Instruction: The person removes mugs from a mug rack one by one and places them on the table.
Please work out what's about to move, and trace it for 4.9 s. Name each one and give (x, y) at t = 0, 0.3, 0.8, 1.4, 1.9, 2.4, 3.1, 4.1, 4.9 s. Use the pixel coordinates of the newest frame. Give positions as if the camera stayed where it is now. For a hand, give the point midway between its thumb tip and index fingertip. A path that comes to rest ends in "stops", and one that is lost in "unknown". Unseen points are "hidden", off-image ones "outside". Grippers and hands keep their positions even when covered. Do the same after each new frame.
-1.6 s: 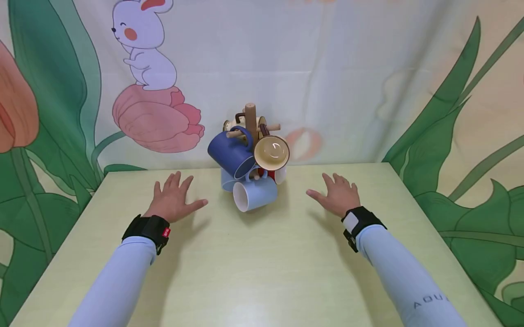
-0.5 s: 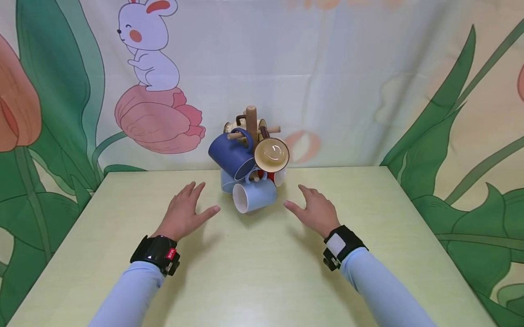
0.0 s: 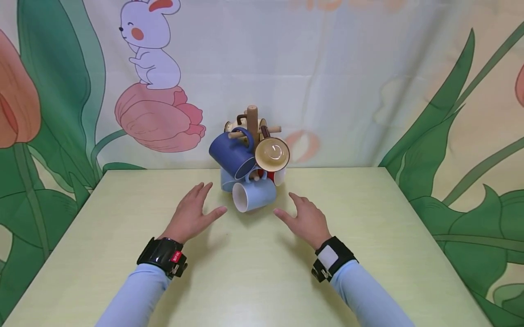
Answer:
cream spotted mug: (273, 154) (273, 154) (273, 154) (273, 154) (273, 156) (273, 156) (271, 155) (289, 147) (305, 172)
left hand: (217, 192) (220, 193) (227, 198) (228, 200) (225, 201) (230, 217) (229, 231) (233, 235) (237, 237)
right hand: (275, 197) (270, 201) (267, 193) (271, 169) (269, 160) (267, 157) (265, 156) (278, 150) (295, 165)

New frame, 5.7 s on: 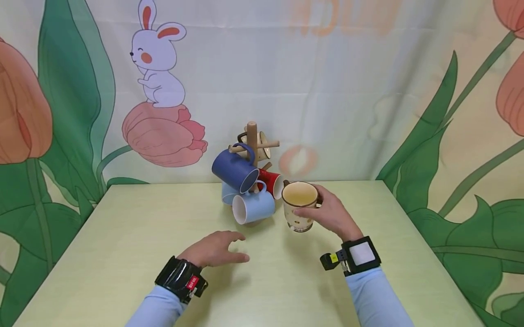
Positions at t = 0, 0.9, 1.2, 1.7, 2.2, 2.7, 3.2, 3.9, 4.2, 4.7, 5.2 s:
cream spotted mug: (300, 205) (277, 243) (278, 250) (275, 252) (247, 250) (202, 230) (174, 207) (153, 201) stops
left hand: (244, 239) (256, 229) (258, 237) (254, 240) (229, 239) (191, 224) (168, 210) (150, 206) stops
right hand: (288, 194) (267, 228) (267, 233) (268, 232) (289, 213) (295, 217) stops

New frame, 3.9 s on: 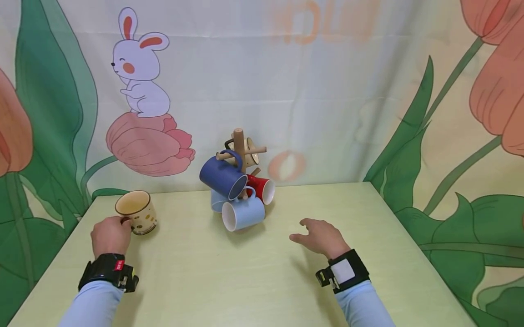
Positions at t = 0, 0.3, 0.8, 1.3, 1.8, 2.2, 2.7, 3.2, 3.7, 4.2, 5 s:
left hand: (138, 217) (137, 217) (139, 220) (139, 219) (138, 215) (148, 199) (181, 176) (215, 158) (220, 158) stops

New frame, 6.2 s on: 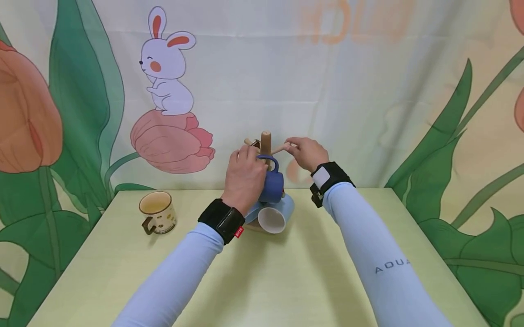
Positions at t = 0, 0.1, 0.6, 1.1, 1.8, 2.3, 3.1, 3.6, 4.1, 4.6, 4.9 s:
dark blue mug: (269, 184) (269, 185) (260, 185) (260, 185) (257, 185) (256, 185) (261, 183) (265, 184) (268, 183) (272, 183) (274, 181)
left hand: (256, 163) (256, 164) (237, 145) (245, 142) (247, 145) (244, 146) (241, 148) (240, 150) (241, 151) stops
right hand: (277, 147) (277, 148) (273, 153) (257, 170) (257, 169) (259, 170) (265, 170) (269, 168) (271, 166) (274, 165) (275, 163)

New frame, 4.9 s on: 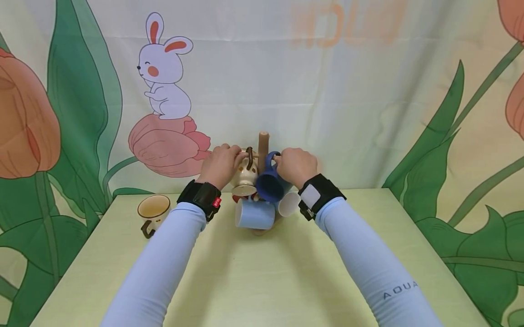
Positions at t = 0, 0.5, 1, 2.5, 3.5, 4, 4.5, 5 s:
dark blue mug: (272, 183) (275, 182) (278, 180) (279, 177) (277, 179) (274, 180) (278, 178) (288, 178)
left hand: (240, 156) (241, 157) (241, 158) (218, 213) (215, 216) (216, 217) stops
right hand: (273, 165) (274, 162) (273, 160) (282, 179) (273, 180) (272, 182) (276, 180) (283, 178)

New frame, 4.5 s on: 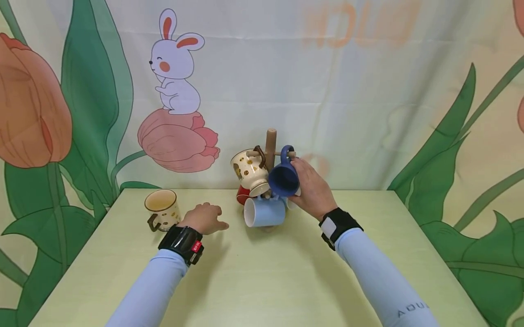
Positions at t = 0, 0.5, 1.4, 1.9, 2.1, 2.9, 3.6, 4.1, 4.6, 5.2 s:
dark blue mug: (284, 177) (294, 177) (312, 192) (303, 204) (297, 214) (275, 241) (277, 246) (273, 239) (244, 226) (212, 207)
left hand: (223, 215) (224, 215) (225, 214) (229, 212) (232, 211) (259, 227) (254, 238) (249, 234) (226, 224) (202, 213)
right hand: (282, 178) (289, 177) (302, 184) (295, 193) (290, 201) (270, 222) (272, 225) (272, 217) (287, 210) (294, 218)

